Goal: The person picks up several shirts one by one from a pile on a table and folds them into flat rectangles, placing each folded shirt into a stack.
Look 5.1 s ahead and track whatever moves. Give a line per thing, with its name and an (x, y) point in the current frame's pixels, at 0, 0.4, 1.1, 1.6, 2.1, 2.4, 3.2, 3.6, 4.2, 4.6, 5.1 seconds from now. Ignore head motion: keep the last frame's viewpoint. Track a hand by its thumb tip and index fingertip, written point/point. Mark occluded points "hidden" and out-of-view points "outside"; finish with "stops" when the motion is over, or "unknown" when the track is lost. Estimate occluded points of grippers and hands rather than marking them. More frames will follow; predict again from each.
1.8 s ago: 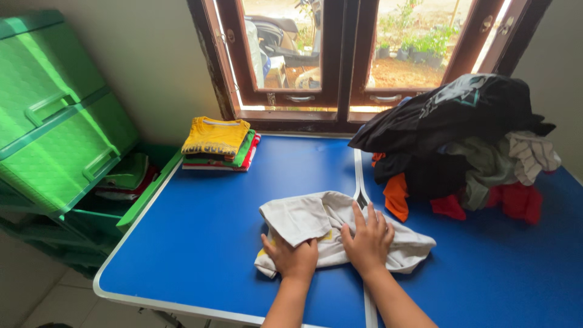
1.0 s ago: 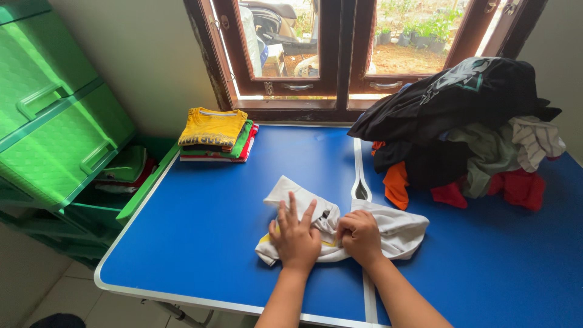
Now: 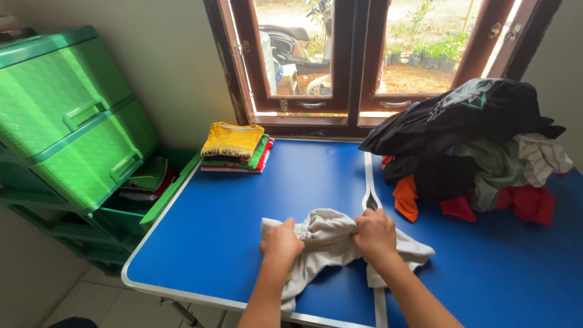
light grey T-shirt with yellow collar: (328, 244) (308, 184) (312, 205) (311, 220) (310, 227) (307, 228) (308, 220) (309, 222) (303, 214) (306, 214) (317, 221)
left hand: (297, 243)/(293, 230) (285, 195)/(278, 185) (283, 228)/(285, 217) (293, 226)/(283, 231) (267, 243)/(255, 233) (254, 233)/(257, 232) (258, 161)/(255, 157) (281, 188)/(279, 175) (335, 257)/(329, 237) (333, 267)/(332, 260) (330, 276)/(332, 269)
right hand: (357, 234)/(355, 224) (337, 184)/(344, 162) (353, 225)/(342, 218) (334, 231)/(343, 233) (363, 246)/(372, 227) (341, 211)/(333, 190) (352, 168)/(356, 164) (333, 193)/(336, 174) (370, 222)/(372, 204) (404, 232)/(401, 222) (417, 270)/(422, 261)

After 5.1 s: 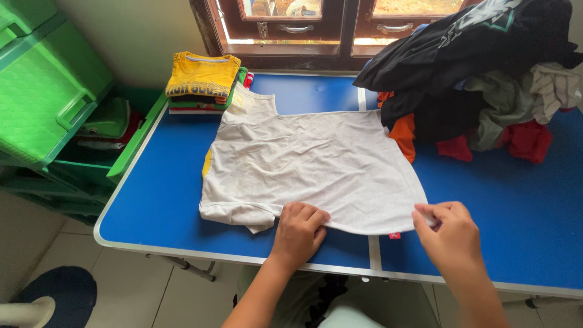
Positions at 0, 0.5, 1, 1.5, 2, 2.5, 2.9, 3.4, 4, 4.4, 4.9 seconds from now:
light grey T-shirt with yellow collar: (308, 169) (306, 166) (308, 171) (308, 171) (301, 161) (301, 158) (305, 162) (306, 172) (308, 173) (305, 171) (302, 173)
left hand: (323, 226)/(326, 219) (314, 221)/(315, 207) (248, 221)/(255, 212) (209, 217)/(204, 214) (196, 187)/(194, 175) (215, 160)/(200, 165) (211, 179)/(204, 184) (209, 193)/(202, 200) (245, 168)/(253, 157) (248, 177)/(248, 170) (264, 202)/(255, 200)
right hand: (414, 216)/(418, 207) (318, 231)/(318, 198) (334, 230)/(321, 202) (349, 228)/(321, 201) (398, 191)/(383, 180) (387, 164)/(396, 160) (398, 176)/(404, 176) (409, 192)/(428, 175) (307, 192)/(307, 172) (302, 198)/(305, 172) (301, 198)/(306, 172)

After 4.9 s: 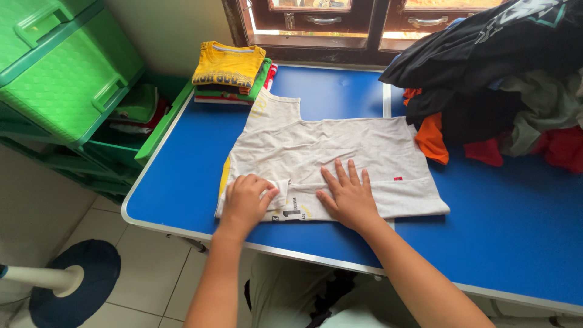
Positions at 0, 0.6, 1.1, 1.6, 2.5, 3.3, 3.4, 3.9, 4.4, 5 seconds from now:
light grey T-shirt with yellow collar: (321, 169) (322, 167) (323, 170) (325, 170) (304, 175) (307, 181) (307, 179) (306, 182) stops
left hand: (281, 196)/(273, 193) (284, 200)/(285, 182) (299, 167)/(293, 154) (306, 158)/(293, 143) (251, 141)/(245, 148) (261, 119)/(262, 110) (255, 119)/(256, 114) (239, 170)/(235, 162) (250, 196)/(243, 191) (244, 156)/(240, 146)
right hand: (318, 194)/(324, 168) (318, 193)/(324, 169) (325, 170)/(326, 151) (347, 154)/(349, 135) (360, 136)/(364, 131) (368, 127)/(370, 123) (369, 126)/(372, 120) (378, 146)/(383, 140) (385, 170)/(391, 162) (365, 161)/(371, 140)

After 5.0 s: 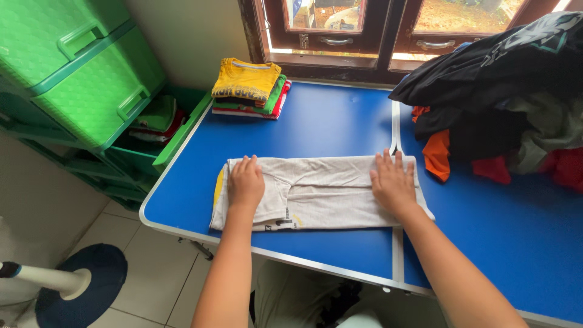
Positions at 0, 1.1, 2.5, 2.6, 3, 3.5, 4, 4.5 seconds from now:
left hand: (257, 165)/(254, 155) (271, 223)/(264, 213) (263, 159)/(273, 157) (265, 159)/(274, 157) (271, 170)/(273, 166) (284, 179)/(271, 164) (287, 179)/(272, 163) (290, 181)/(272, 164)
right hand: (373, 173)/(379, 153) (371, 176)/(384, 156) (371, 177)/(384, 158) (371, 178)/(385, 159) (372, 178)/(385, 159) (374, 178)/(386, 159) (375, 178)/(387, 158) (399, 177)/(402, 165)

